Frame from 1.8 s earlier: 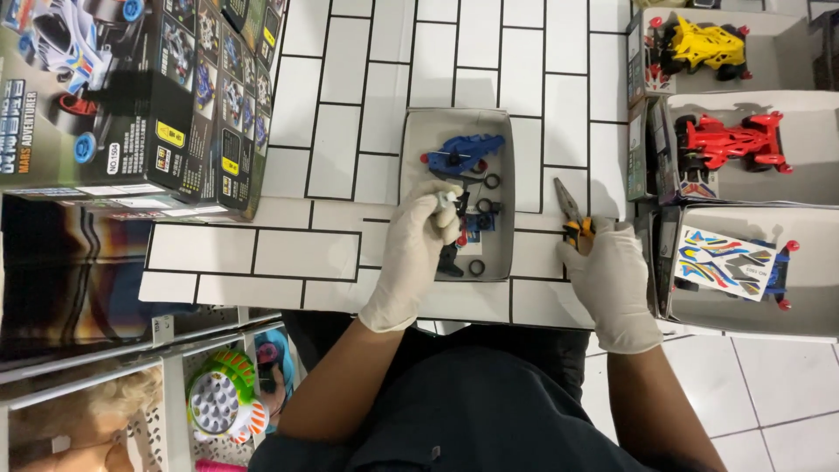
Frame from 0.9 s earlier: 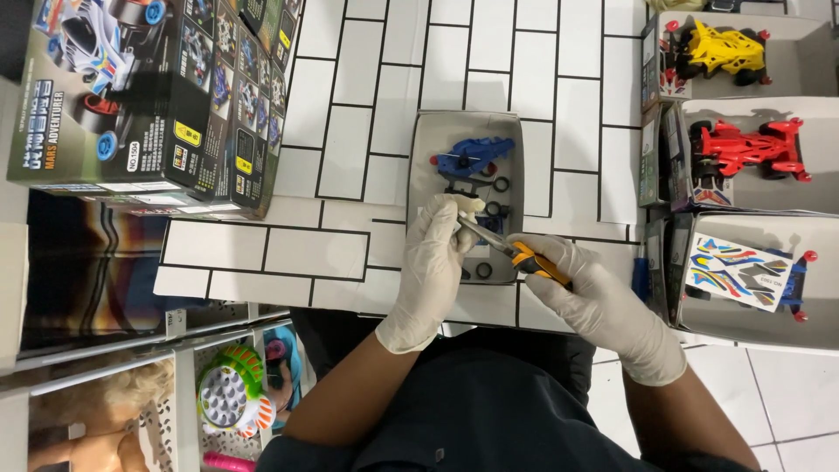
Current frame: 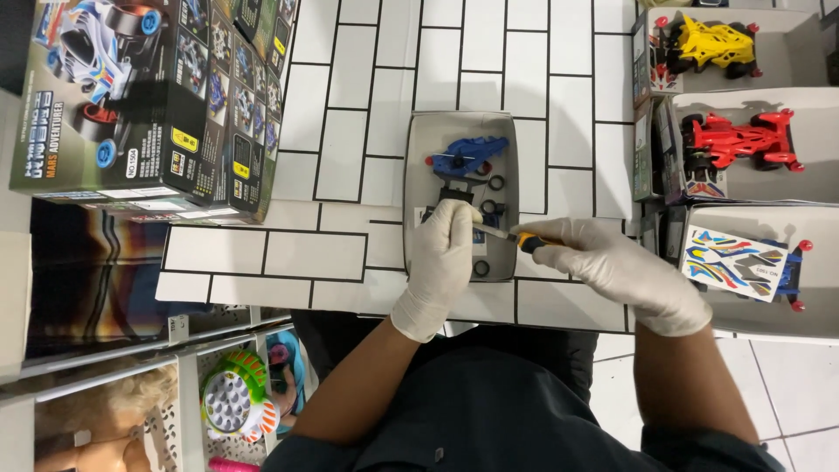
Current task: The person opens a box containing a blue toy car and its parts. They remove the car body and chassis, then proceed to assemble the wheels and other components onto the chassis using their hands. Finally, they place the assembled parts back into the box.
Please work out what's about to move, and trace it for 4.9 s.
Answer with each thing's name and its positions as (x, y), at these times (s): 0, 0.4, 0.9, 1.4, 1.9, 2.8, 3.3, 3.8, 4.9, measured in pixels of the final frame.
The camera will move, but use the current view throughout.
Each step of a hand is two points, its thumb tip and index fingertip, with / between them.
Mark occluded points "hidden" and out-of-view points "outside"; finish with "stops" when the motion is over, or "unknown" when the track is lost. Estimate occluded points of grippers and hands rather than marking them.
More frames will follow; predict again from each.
orange and black needle-nose pliers: (519, 239) (492, 248) (479, 236) (575, 219) (567, 220) stops
black toy car chassis: (456, 199) (456, 199) (456, 199) (456, 199) (456, 199) (454, 216) (454, 180) (440, 195) (409, 206)
small blue and white car part: hidden hidden hidden (445, 188) (435, 160) hidden hidden hidden hidden
left hand: (464, 211)/(476, 223) (445, 196)/(463, 207) (443, 185)/(457, 169) (433, 184)/(442, 155) (437, 170)/(426, 154) (449, 195)/(448, 194) (323, 165)/(321, 145) (468, 172)/(460, 161) (422, 177)/(424, 164)
right hand: (527, 251)/(517, 226) (494, 268)/(486, 229) (485, 254)/(486, 212) (565, 241)/(590, 209) (551, 232)/(574, 193) (475, 195)/(465, 155) (505, 188)/(509, 162) (485, 232)/(486, 206) (483, 213)/(467, 191)

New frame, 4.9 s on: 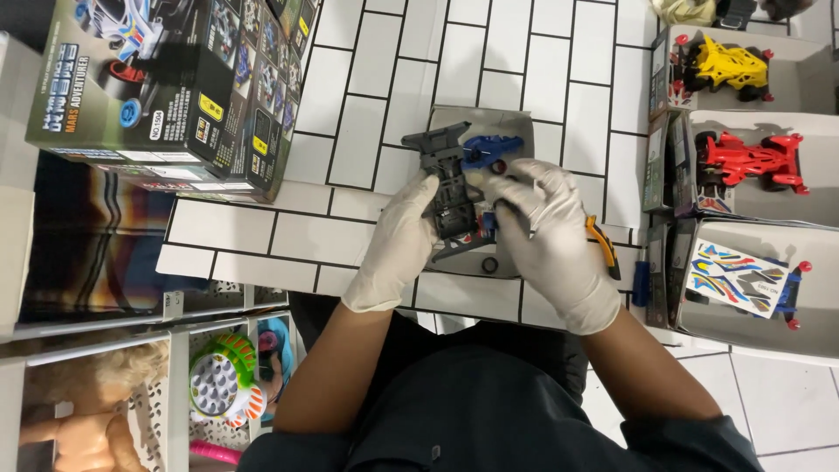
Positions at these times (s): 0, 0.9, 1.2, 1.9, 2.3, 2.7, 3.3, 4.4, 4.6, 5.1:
black toy car chassis: (450, 191) (462, 203) (464, 203) (473, 199) (478, 203) (473, 203) (471, 207) (463, 218) (465, 217) (469, 214)
left hand: (454, 167)/(451, 155) (467, 214)/(451, 187) (452, 195)/(446, 180) (489, 174)/(470, 162) (477, 195)/(463, 183) (476, 188)/(462, 179) (472, 188)/(459, 178) (457, 226)/(461, 188) (460, 216)/(460, 178) (469, 204)/(467, 159)
right hand: (503, 210)/(491, 187) (469, 229)/(465, 217) (474, 229)/(470, 222) (477, 232)/(478, 223) (480, 230)/(480, 217) (479, 231)/(483, 226) (474, 240)/(476, 232) (468, 223)/(462, 203) (469, 220)/(471, 201) (494, 199)/(490, 177)

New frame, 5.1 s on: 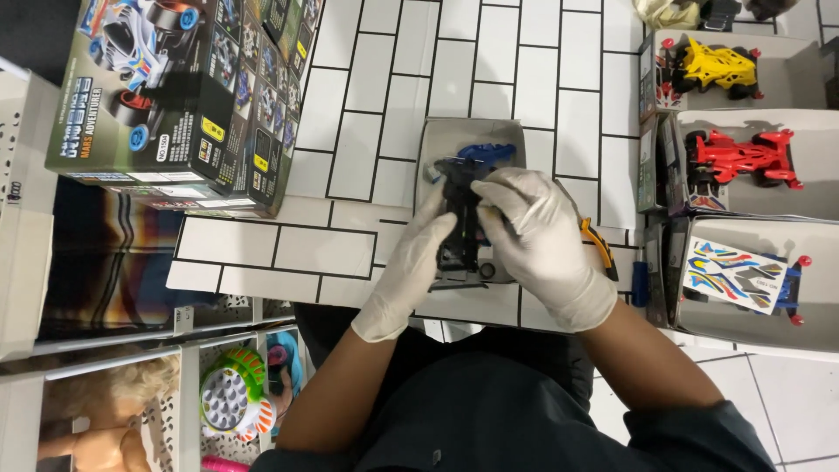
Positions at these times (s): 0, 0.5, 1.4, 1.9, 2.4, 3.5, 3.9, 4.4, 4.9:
black toy car chassis: (461, 220) (465, 243) (462, 239) (448, 217) (448, 216) (472, 204) stops
grey cardboard box tray: (471, 201) (471, 201) (471, 201) (471, 201) (471, 201) (471, 201) (470, 199) (476, 195) (484, 180)
left hand: (458, 210)/(456, 168) (460, 216)/(471, 187) (455, 214)/(468, 211) (443, 199)/(455, 171) (443, 200)/(455, 173) (431, 188)/(410, 160) (425, 174)/(406, 147) (421, 166)/(413, 150) (428, 146)/(410, 129)
right hand: (483, 205)/(478, 184) (471, 212)/(463, 193) (478, 210)/(466, 201) (470, 196)/(465, 181) (464, 194)/(468, 192) (535, 199)/(543, 200) (512, 159)/(527, 161) (527, 148)/(537, 151) (545, 121)/(552, 120)

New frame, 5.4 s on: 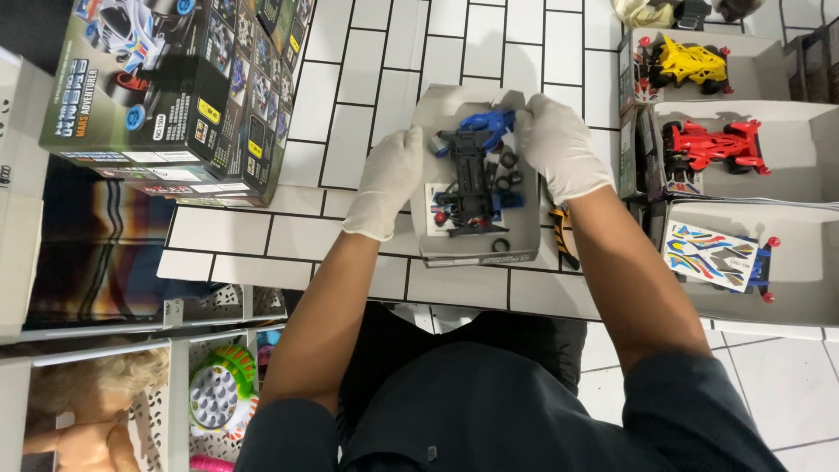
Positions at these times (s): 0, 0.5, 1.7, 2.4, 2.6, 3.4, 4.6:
grey cardboard box tray: (475, 174) (460, 177) (428, 175) (398, 202) (398, 202) (406, 213) (430, 212)
printed toy car box lid: hidden hidden (502, 196) (465, 146) (431, 172) (436, 141) (428, 183)
left hand: (421, 125)/(424, 148) (394, 135)/(408, 143) (364, 145)/(367, 147) (430, 194)/(447, 176) (412, 189)/(423, 172) (425, 279)/(370, 224) (420, 270)/(399, 269)
right hand: (519, 120)/(521, 121) (511, 159)/(508, 137) (517, 192)/(517, 158) (491, 220)/(488, 164) (461, 243)/(474, 189) (499, 138)/(492, 147) (469, 195)/(470, 187)

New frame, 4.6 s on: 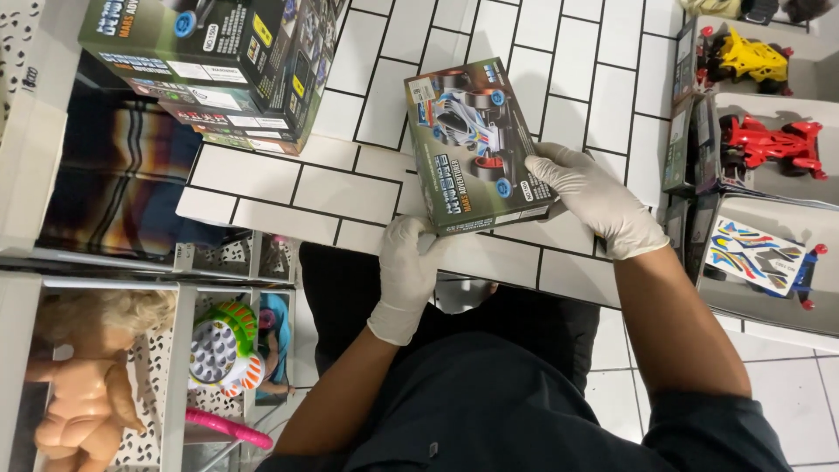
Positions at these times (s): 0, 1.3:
printed toy car box lid: (477, 144) (498, 142)
left hand: (453, 238)/(432, 233) (502, 231)/(495, 186)
right hand: (524, 159)/(519, 154) (540, 240)/(544, 223)

